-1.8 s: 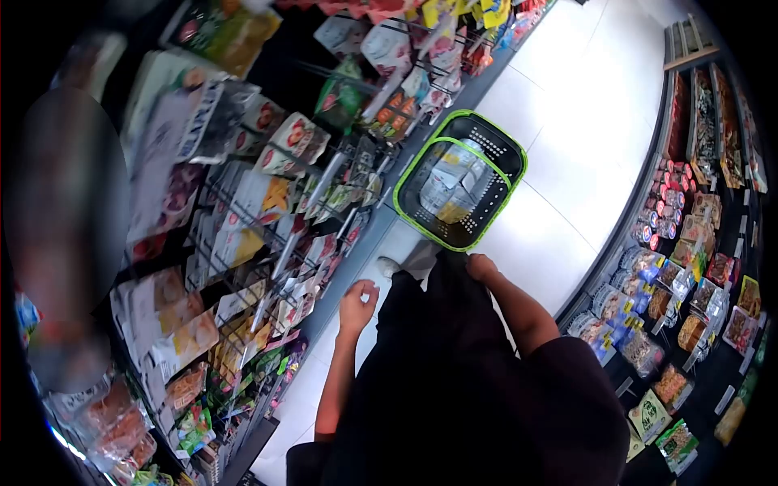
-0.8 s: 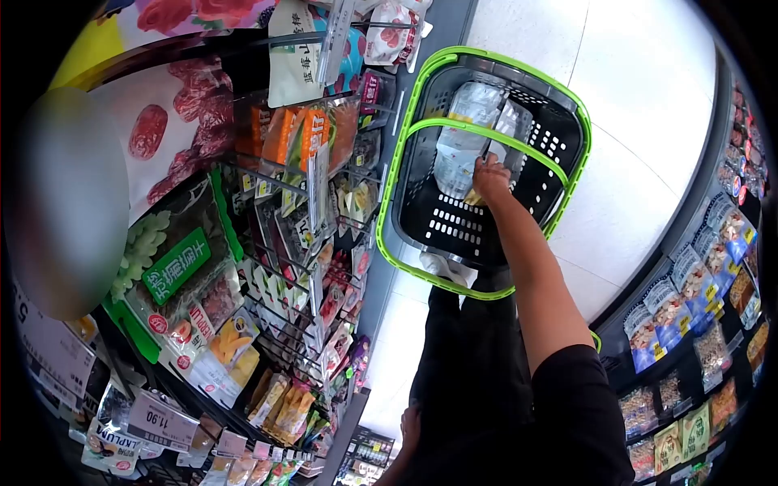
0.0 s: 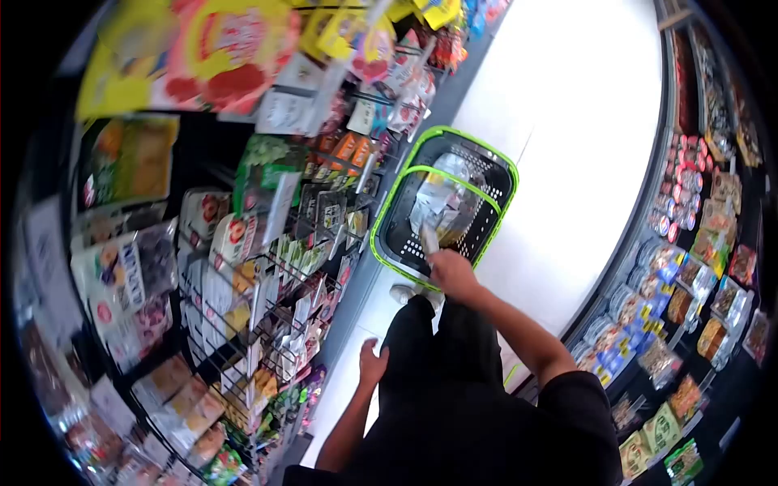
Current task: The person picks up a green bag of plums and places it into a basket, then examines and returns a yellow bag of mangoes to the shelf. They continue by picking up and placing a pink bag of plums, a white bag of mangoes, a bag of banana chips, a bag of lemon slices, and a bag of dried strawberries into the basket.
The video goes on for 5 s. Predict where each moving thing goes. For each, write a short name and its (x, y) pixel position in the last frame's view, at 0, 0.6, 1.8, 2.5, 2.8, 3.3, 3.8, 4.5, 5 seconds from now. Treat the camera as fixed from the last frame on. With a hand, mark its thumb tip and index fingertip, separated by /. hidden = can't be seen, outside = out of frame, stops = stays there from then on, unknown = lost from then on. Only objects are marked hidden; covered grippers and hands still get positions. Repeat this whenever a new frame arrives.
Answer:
white bag of banana chips: (429, 239) (322, 414) (272, 452) (272, 446) (261, 429) (252, 427) (247, 430) (243, 403) (252, 403)
left hand: (385, 348)/(376, 341) (340, 400)/(335, 387) (256, 437)/(253, 426) (271, 426)/(271, 422) (259, 414)/(262, 411) (259, 405)/(256, 406) (250, 409)/(250, 408) (243, 393)/(246, 388) (291, 384)/(296, 379)
right hand: (435, 270)/(432, 262) (312, 404)/(294, 389) (318, 429)/(314, 414) (277, 416)/(284, 410) (268, 397)/(274, 392) (257, 402)/(263, 397) (252, 401)/(255, 395) (374, 338)/(377, 331) (471, 329)/(481, 332)

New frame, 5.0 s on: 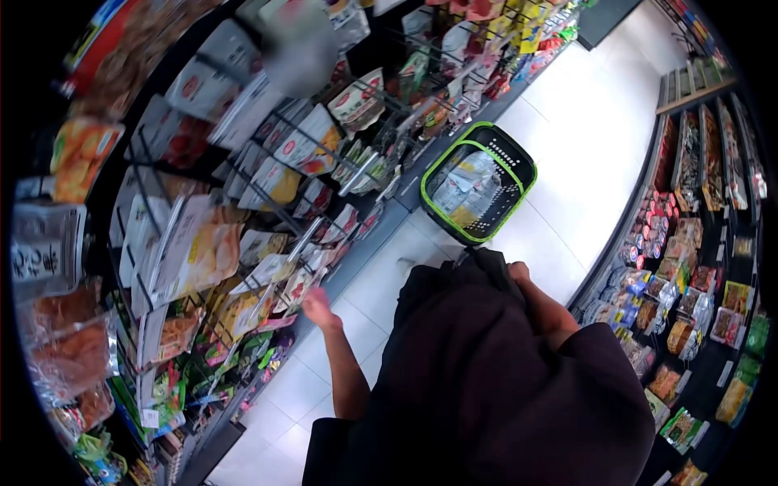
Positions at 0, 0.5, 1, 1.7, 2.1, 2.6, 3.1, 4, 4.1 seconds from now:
yellow and white bag of lemon slices: hidden (465, 196) (465, 196) (468, 198) (466, 181) (499, 184) (509, 169) (456, 209) (455, 212)
left hand: (309, 291)/(314, 289) (442, 291)/(441, 289) (486, 206)/(483, 209) (473, 173)/(470, 173) (479, 168)/(478, 168) (518, 175)/(516, 172) (532, 153)/(517, 140) (464, 227)/(459, 219) (461, 229)/(457, 222)
right hand: (505, 264)/(509, 272) (544, 228)/(544, 232) (546, 229)/(544, 235) (553, 247)/(550, 251) (554, 240)/(550, 244) (529, 198)/(529, 176) (529, 168)/(523, 169) (484, 236)/(475, 230) (483, 239)/(474, 232)

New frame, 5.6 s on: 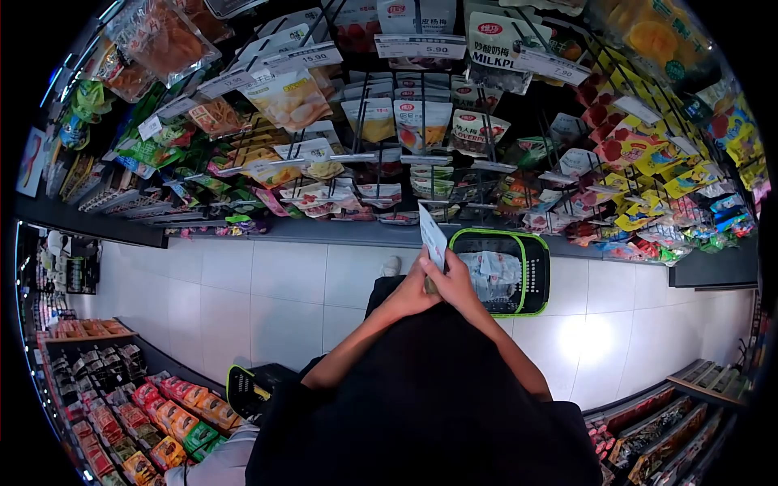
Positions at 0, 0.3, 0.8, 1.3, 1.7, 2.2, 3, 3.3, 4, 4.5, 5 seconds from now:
yellow and white bag of lemon slices: (433, 245) (408, 229) (364, 193) (363, 175) (365, 173) (362, 164) (371, 148) (372, 155) (369, 145) stops
left hand: (445, 287)/(433, 242) (398, 223)/(384, 212) (357, 178)/(351, 178) (355, 167)/(344, 165) (355, 165)/(345, 161) (349, 155)/(344, 159) (357, 142)/(357, 145) (354, 150)/(354, 155) (402, 284)/(395, 284) (497, 296)/(497, 296) (477, 286)/(481, 280)
right hand: (426, 261)/(433, 245) (417, 227)/(416, 228) (373, 189)/(375, 188) (372, 173)/(373, 172) (376, 169)/(375, 170) (374, 166)/(374, 162) (414, 229)/(415, 228) (444, 307)/(446, 312) (485, 338)/(481, 341) (472, 341)/(474, 351) (461, 340)/(470, 351)

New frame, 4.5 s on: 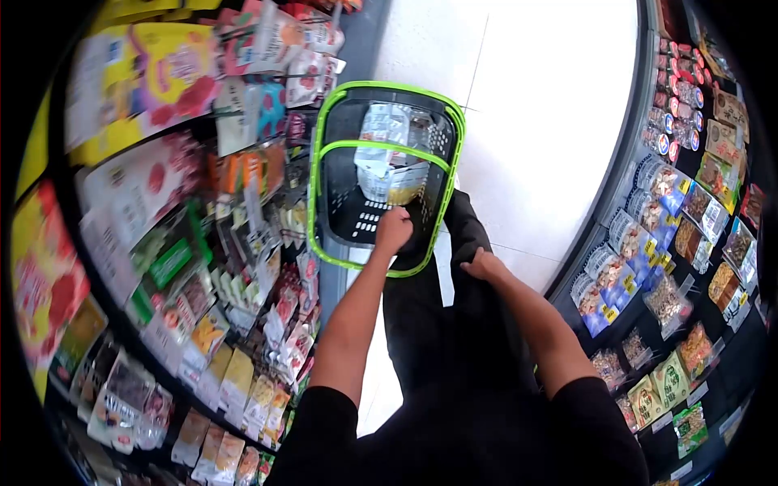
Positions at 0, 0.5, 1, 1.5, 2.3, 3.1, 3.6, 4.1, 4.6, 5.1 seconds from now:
yellow and white bag of lemon slices: (391, 177) (392, 182) (406, 206) (365, 276) (325, 395) (312, 430) (305, 425) (292, 419) (281, 399) (262, 384)
left hand: (405, 221)/(406, 217) (401, 182)/(395, 174) (398, 225)/(397, 226) (361, 335)/(364, 330) (318, 436)/(303, 426) (315, 471)/(307, 459) (315, 467)/(304, 454) (276, 461)/(272, 455) (266, 437)/(266, 431) (256, 416)/(256, 414)
right hand: (464, 265)/(482, 252) (458, 274)/(481, 253) (446, 262)/(459, 239) (389, 298)/(375, 281) (326, 431)/(325, 417) (311, 462)/(310, 450) (297, 459)/(292, 449) (285, 445)/(284, 434) (270, 423)/(270, 413) (253, 413)/(251, 405)

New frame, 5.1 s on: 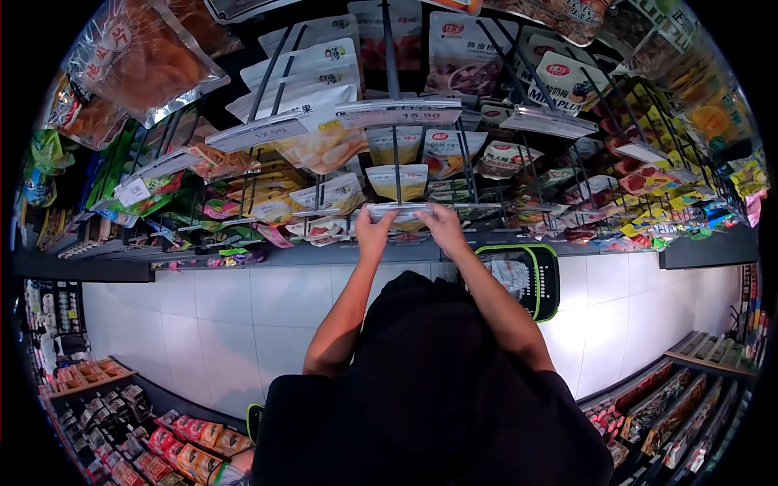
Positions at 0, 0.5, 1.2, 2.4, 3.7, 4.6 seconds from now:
yellow and white bag of lemon slices: (402, 216) (401, 210) (400, 195) stops
bag of dried strawberries: hidden hidden hidden (516, 287) (493, 286) (546, 295)
left hand: (393, 210)/(386, 209) (390, 198)/(386, 199) (386, 192)/(380, 186) (429, 288)/(424, 290) (500, 275)/(494, 275) (537, 298)/(535, 294)
right hand: (418, 213)/(418, 209) (419, 208)/(416, 203) (433, 240)/(439, 230) (513, 354)/(509, 359) (488, 343)/(496, 353) (535, 327)/(547, 319)

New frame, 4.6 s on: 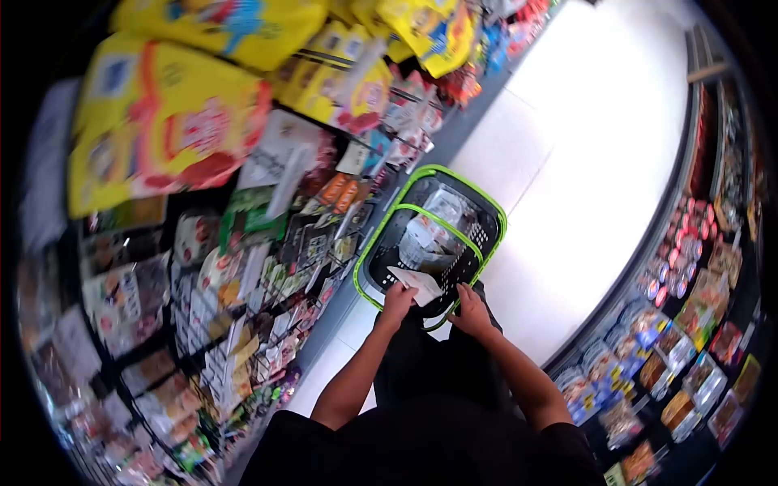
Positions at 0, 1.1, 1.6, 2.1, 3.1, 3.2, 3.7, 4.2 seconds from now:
bag of dried strawberries: (416, 284) (354, 364) (321, 399) (254, 413) (181, 417) (179, 416) (176, 409) (168, 385)
left hand: (415, 289)/(415, 281) (341, 385)/(345, 376) (284, 408)/(283, 396) (221, 424)/(216, 415) (164, 439)/(162, 437) (163, 435)/(161, 435) (171, 426)/(170, 422) (176, 404)/(180, 398)
right hand: (449, 313)/(461, 285) (386, 380)/(376, 358) (352, 408)/(352, 393) (275, 414)/(279, 406) (182, 423)/(187, 412) (179, 425)/(184, 413) (179, 424)/(182, 414) (176, 402)/(179, 395)

